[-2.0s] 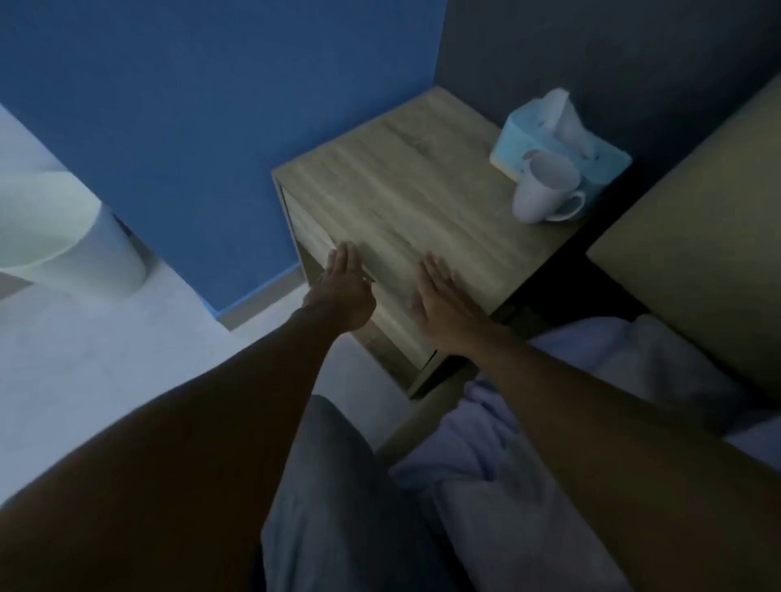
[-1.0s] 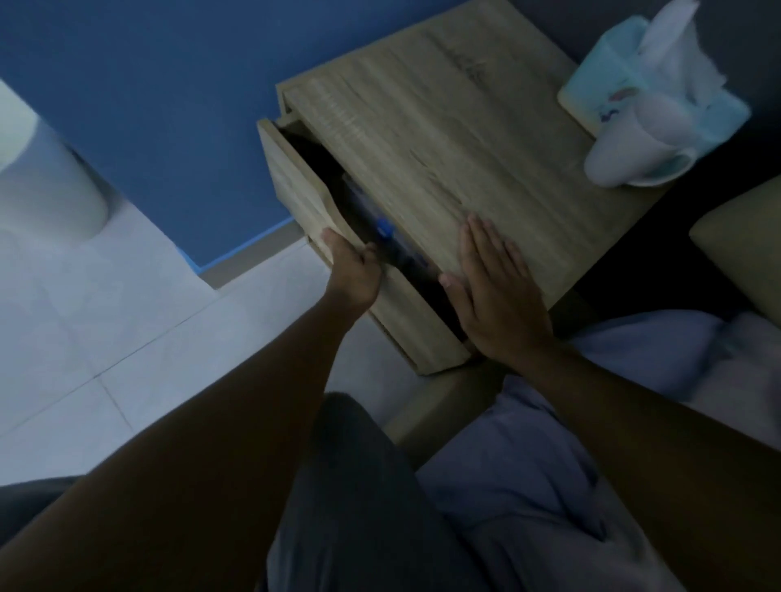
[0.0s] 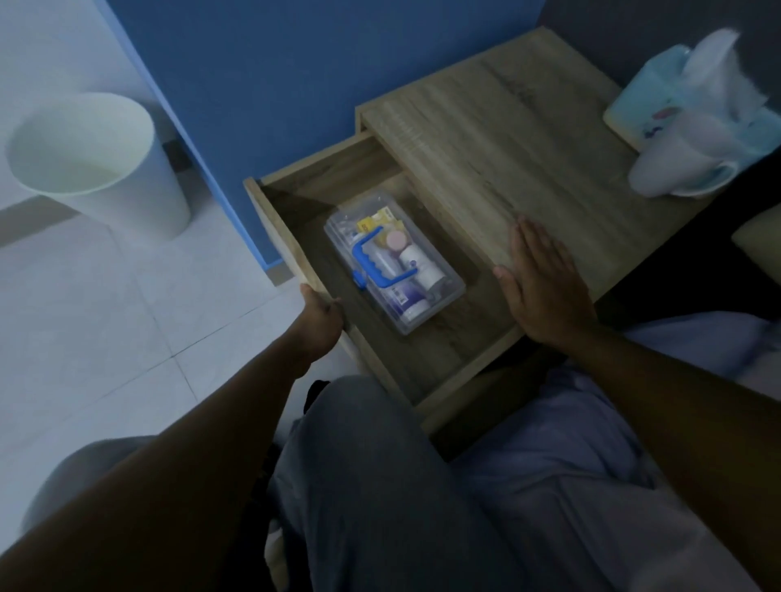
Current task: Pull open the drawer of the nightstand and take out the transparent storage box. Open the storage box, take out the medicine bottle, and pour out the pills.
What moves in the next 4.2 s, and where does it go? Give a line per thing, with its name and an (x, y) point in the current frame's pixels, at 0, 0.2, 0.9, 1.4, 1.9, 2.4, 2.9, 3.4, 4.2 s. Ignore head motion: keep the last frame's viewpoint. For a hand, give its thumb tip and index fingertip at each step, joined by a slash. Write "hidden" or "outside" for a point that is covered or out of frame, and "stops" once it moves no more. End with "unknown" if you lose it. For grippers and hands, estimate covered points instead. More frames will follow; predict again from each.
transparent storage box with blue handle: (394, 261) (394, 261) (388, 247) (384, 228) (404, 71) (452, 82) (458, 86) (448, 68) (453, 67)
left hand: (343, 296)/(314, 280) (349, 299)/(295, 270) (374, 234)/(355, 204) (367, 216)/(352, 198) (365, 43)/(329, 25) (417, 56)/(389, 35) (416, 48)/(389, 25) (411, 106)/(398, 115) (428, 95)/(411, 104)
right hand: (501, 266)/(520, 225) (502, 266)/(520, 225) (429, 283)/(471, 268) (431, 278)/(466, 271) (471, 128)/(497, 139) (521, 109)/(552, 115) (519, 106)/(549, 111) (469, 132)/(536, 86) (455, 165)/(522, 90)

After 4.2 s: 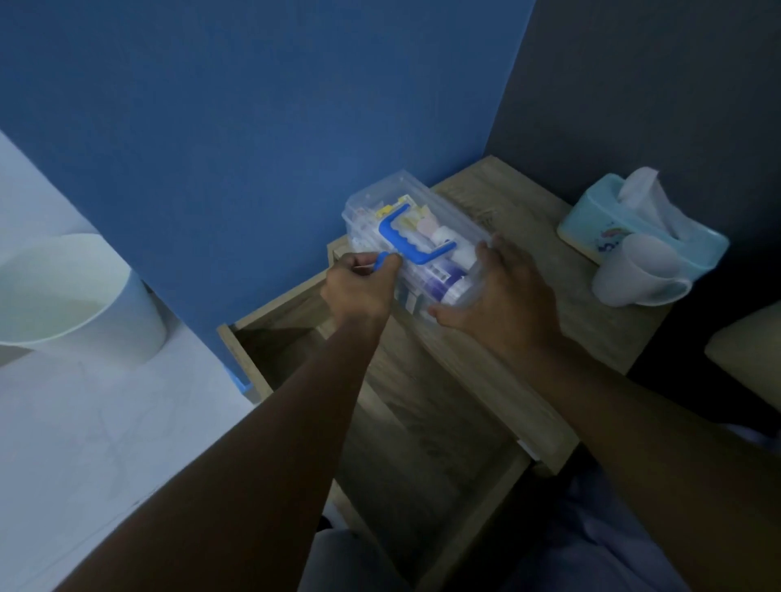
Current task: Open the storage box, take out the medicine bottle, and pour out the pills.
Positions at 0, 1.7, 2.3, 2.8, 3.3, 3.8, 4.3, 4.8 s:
small clear pill bottle: (379, 364) (379, 364) (428, 228) (427, 227) (466, 230) (520, 277) (544, 290) (526, 282)
round pink bottle cap: (427, 226) (427, 226) (427, 220) (426, 219) (477, 217) (569, 278) (590, 293) (563, 279)
left hand: (395, 249)/(380, 253) (391, 303)/(395, 237) (390, 302)/(396, 238) (388, 303)/(393, 240) (421, 219)/(427, 212) (525, 257)/(579, 276) (543, 266)/(598, 299) (517, 261)/(559, 283)
right hand: (428, 309)/(481, 238) (534, 245)/(529, 232) (425, 228)/(425, 229) (423, 225)/(417, 207) (476, 234)/(463, 203) (574, 284)/(557, 272) (615, 300)/(600, 303) (560, 291)/(534, 248)

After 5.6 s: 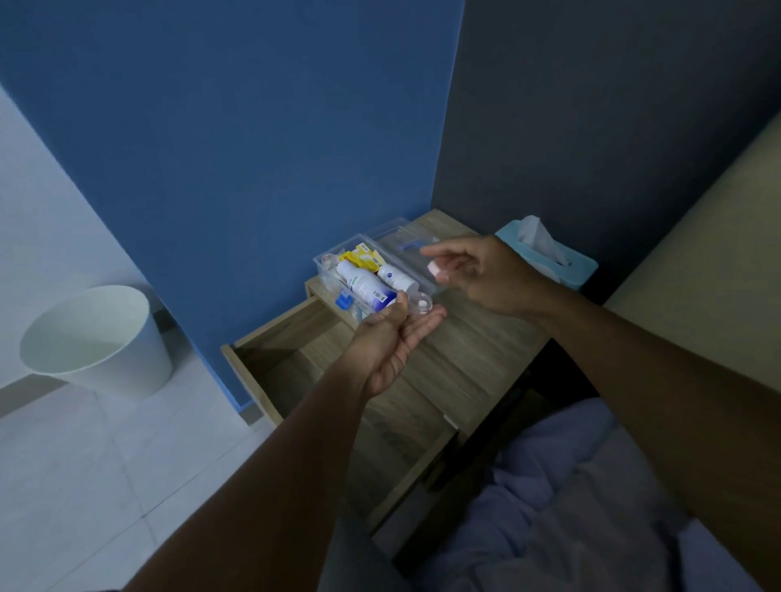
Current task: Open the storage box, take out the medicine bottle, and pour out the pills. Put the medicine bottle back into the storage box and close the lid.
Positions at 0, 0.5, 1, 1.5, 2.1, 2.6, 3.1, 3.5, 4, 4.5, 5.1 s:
small clear pill bottle: (421, 304) (444, 326) (443, 340) (448, 347) stops
round pink bottle cap: (436, 269) (478, 316) (474, 365) stops
white mug: (533, 286) (533, 286) (533, 286) (533, 286) (533, 286) (526, 287) (510, 292) (482, 313) (478, 312) (487, 316) (487, 316)
left hand: (403, 295)/(425, 302) (449, 332)/(452, 322) (443, 343)/(444, 327) (451, 350)/(445, 328) (433, 380)/(424, 348) (432, 384)/(419, 361) (432, 382)/(422, 352) (431, 382)/(422, 350) (426, 378)/(420, 345) (356, 328)/(343, 279) (349, 325)/(346, 276)
right hand: (439, 277)/(423, 251) (465, 319)/(478, 318) (468, 369)/(477, 356) (467, 375)/(487, 347) (506, 347)/(508, 333) (509, 295)/(556, 254) (492, 304)/(519, 267) (466, 327)/(489, 292) (459, 327)/(489, 274) (406, 280)/(438, 261) (444, 229)/(475, 233)

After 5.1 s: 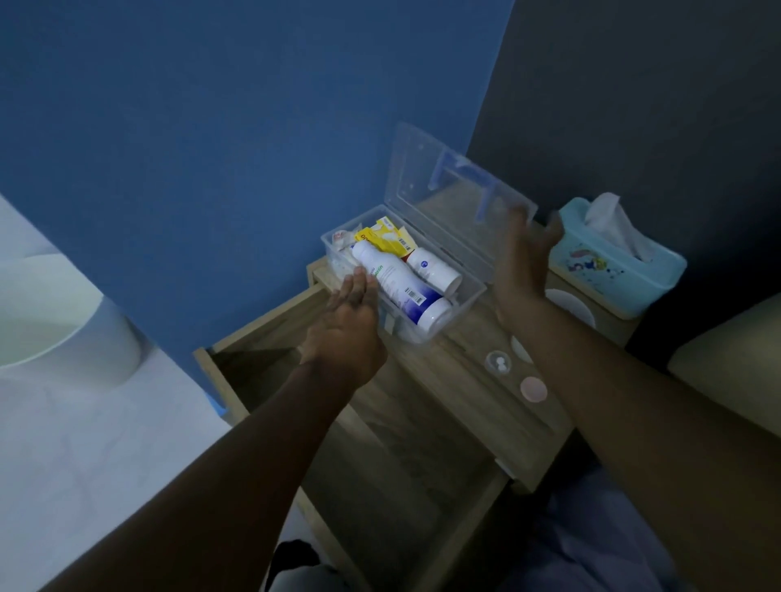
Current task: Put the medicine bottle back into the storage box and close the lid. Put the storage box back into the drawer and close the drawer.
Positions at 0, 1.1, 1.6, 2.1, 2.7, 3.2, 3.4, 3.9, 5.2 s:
transparent storage box with blue handle: (403, 271) (402, 266) (402, 264) (403, 262) (397, 272) (403, 273) (401, 271) (382, 308) (354, 427)
left hand: (372, 332)/(369, 265) (376, 319)/(351, 289) (366, 285)/(355, 273) (396, 320)/(360, 276) (354, 325)/(349, 283) (349, 237)/(330, 237) (357, 226)/(337, 237) (329, 244)/(312, 259) (310, 387)/(307, 381)
right hand: (515, 206)/(549, 213) (406, 318)/(404, 272) (407, 316)/(402, 272) (408, 315)/(403, 270) (416, 300)/(415, 254) (442, 275)/(468, 281) (441, 279)/(462, 281) (436, 336)/(471, 323) (389, 462)/(432, 435)

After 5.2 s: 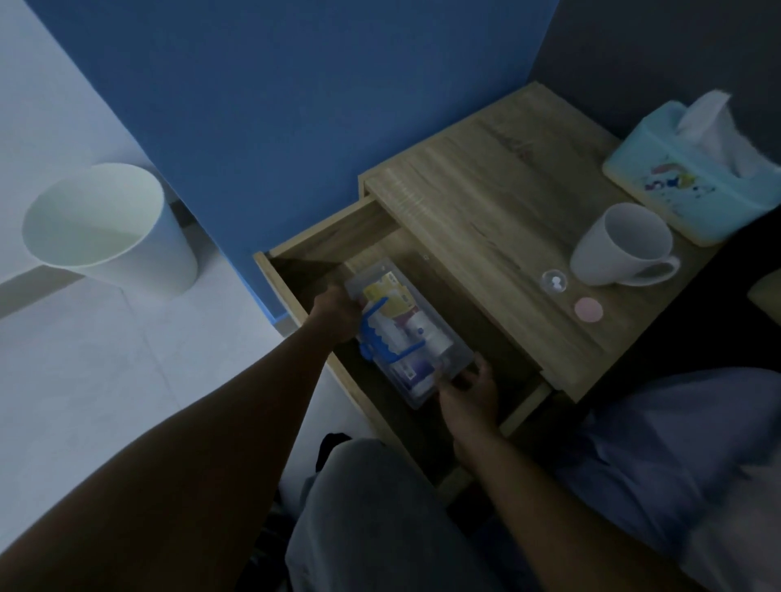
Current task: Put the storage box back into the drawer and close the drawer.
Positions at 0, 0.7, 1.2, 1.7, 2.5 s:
wooden nightstand drawer: (397, 339) (397, 339) (400, 334) (429, 310) (437, 301)
left hand: (362, 295)/(358, 290) (355, 349)/(280, 293) (365, 342)/(341, 319) (424, 297)/(389, 279) (449, 287)/(424, 264)
right hand: (435, 368)/(477, 349) (487, 343)/(489, 290) (515, 338)/(511, 303) stops

